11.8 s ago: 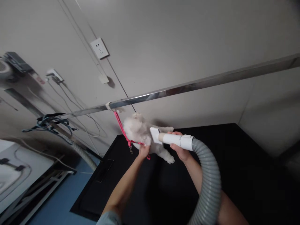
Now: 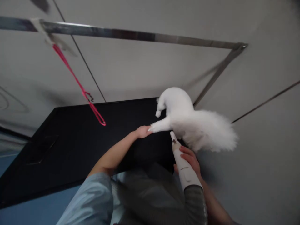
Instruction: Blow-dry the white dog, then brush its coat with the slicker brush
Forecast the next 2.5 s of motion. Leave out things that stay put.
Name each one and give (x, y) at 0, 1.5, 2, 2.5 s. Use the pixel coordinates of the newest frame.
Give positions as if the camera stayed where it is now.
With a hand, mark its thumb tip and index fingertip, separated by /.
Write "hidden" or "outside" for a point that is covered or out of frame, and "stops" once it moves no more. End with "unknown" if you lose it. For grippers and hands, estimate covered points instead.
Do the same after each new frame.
white blow-dryer nozzle with grey hose: (185, 167) (171, 120) (164, 139) (189, 161)
small white dog: (180, 114) (126, 89) (120, 105) (135, 117)
left hand: (153, 133)/(153, 132) (142, 94)/(145, 97) (147, 121)/(151, 127) (166, 138)/(164, 136)
right hand: (176, 163)/(181, 154) (163, 120)/(169, 112) (159, 143)/(162, 132) (178, 160)/(184, 150)

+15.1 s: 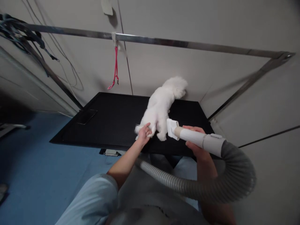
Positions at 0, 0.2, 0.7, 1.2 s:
white blow-dryer nozzle with grey hose: (199, 139) (194, 144) (197, 141) (196, 148)
left hand: (148, 125)/(149, 125) (147, 125)/(145, 125) (155, 138)/(151, 138) (163, 142)/(163, 140)
right hand: (187, 142)/(190, 131) (182, 150)/(185, 136) (183, 144)/(188, 132) (182, 150)/(189, 137)

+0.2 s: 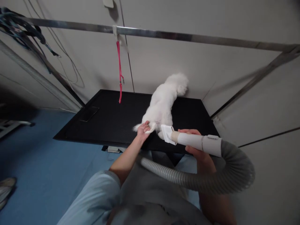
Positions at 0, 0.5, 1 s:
left hand: (148, 123)/(147, 122) (156, 135)/(152, 136) (165, 140)/(165, 138)

